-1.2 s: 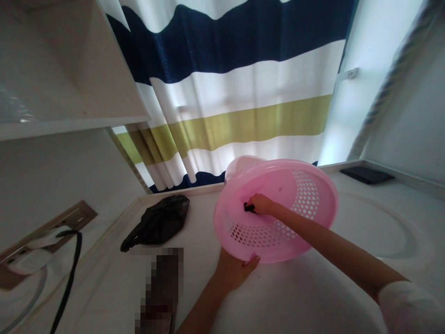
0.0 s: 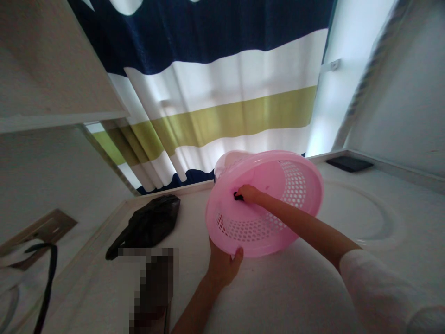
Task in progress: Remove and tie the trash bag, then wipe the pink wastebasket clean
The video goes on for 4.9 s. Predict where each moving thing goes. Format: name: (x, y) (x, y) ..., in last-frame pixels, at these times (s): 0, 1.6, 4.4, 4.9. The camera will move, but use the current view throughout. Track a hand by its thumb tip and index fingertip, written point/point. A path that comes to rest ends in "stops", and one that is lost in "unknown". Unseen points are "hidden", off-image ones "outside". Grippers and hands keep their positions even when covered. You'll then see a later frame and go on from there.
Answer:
pink perforated wastebasket: (263, 200) (253, 206) (264, 202) (258, 202)
small black cloth: (238, 196) (241, 209) (236, 199) (246, 220)
left hand: (238, 249)/(228, 226) (249, 252)/(241, 231) (248, 256)/(237, 230) (250, 253)/(245, 232)
right hand: (242, 199)/(237, 198) (246, 212)/(241, 209) (235, 198)/(237, 197) (250, 221)/(244, 220)

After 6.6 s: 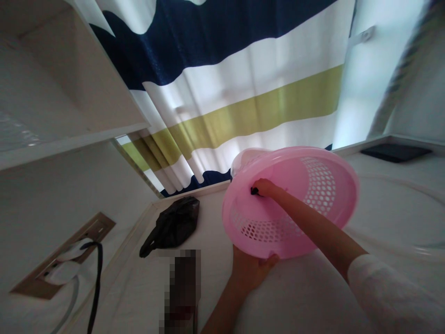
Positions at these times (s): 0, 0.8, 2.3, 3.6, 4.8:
pink perforated wastebasket: (286, 200) (283, 202) (302, 197) (285, 200) (296, 201)
small black cloth: (254, 191) (267, 213) hidden (257, 201) (263, 201)
left hand: (274, 257)/(267, 234) (273, 257)/(268, 236) (267, 257)/(249, 229) (270, 258)/(261, 233) (271, 258)/(261, 233)
right hand: (259, 192)/(255, 191) (271, 215)/(266, 216) unknown

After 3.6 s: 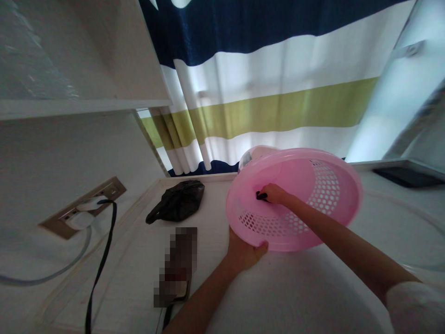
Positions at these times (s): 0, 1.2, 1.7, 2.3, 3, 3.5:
pink perforated wastebasket: (291, 197) (301, 200) (298, 198) (299, 198) (293, 199) (295, 200)
small black cloth: (261, 196) (266, 197) (263, 193) (259, 189) (267, 206) (271, 214)
left hand: (265, 245)/(261, 223) (267, 245)/(261, 222) (262, 243)/(251, 216) (272, 254)/(265, 226) (269, 248)/(267, 227) (269, 248)/(269, 227)

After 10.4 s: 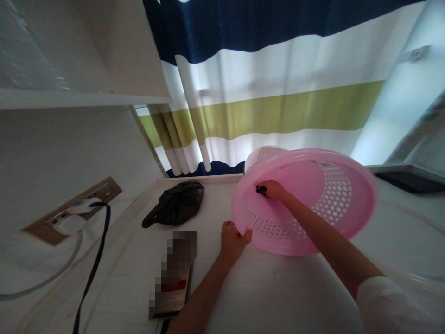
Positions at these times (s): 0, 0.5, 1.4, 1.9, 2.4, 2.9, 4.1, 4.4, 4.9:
pink perforated wastebasket: (302, 199) (300, 201) (284, 211) (284, 207) (287, 204) (291, 201) (293, 199) (293, 200) (296, 202)
small black cloth: (261, 189) (268, 208) (265, 223) (254, 205) (252, 188) (258, 201) (256, 191) stops
left hand: (252, 231)/(245, 243) (253, 234)/(248, 245) (277, 279)/(270, 241) (267, 265)/(266, 242) unknown
right hand: (262, 191)/(259, 189) (271, 211)/(266, 209) (270, 226)/(260, 222) (258, 207)/(254, 206) (253, 191)/(251, 190) (259, 204)/(257, 203) (257, 192)/(254, 190) (256, 190)/(254, 187) (257, 190)/(256, 187)

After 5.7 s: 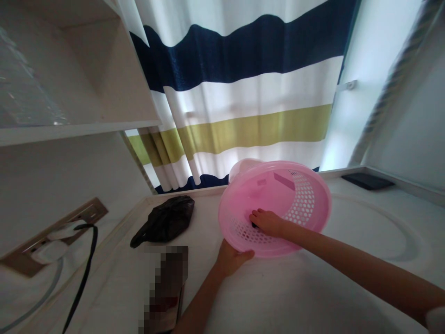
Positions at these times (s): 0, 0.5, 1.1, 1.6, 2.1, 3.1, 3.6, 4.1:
small black cloth: (254, 224) (245, 205) (244, 197) (247, 211) (253, 225) (241, 198) (247, 208) (253, 220)
left hand: (254, 254)/(251, 234) (244, 253)/(244, 238) (243, 240)/(240, 230) (248, 246)/(237, 223) (248, 247)/(239, 225) unknown
right hand: (257, 224)/(253, 222) (247, 206)/(244, 204) (246, 199)/(244, 197) (248, 212)/(245, 209) (256, 226)/(251, 224) (244, 201)/(241, 199) (248, 210)/(245, 210) (256, 221)/(253, 223)

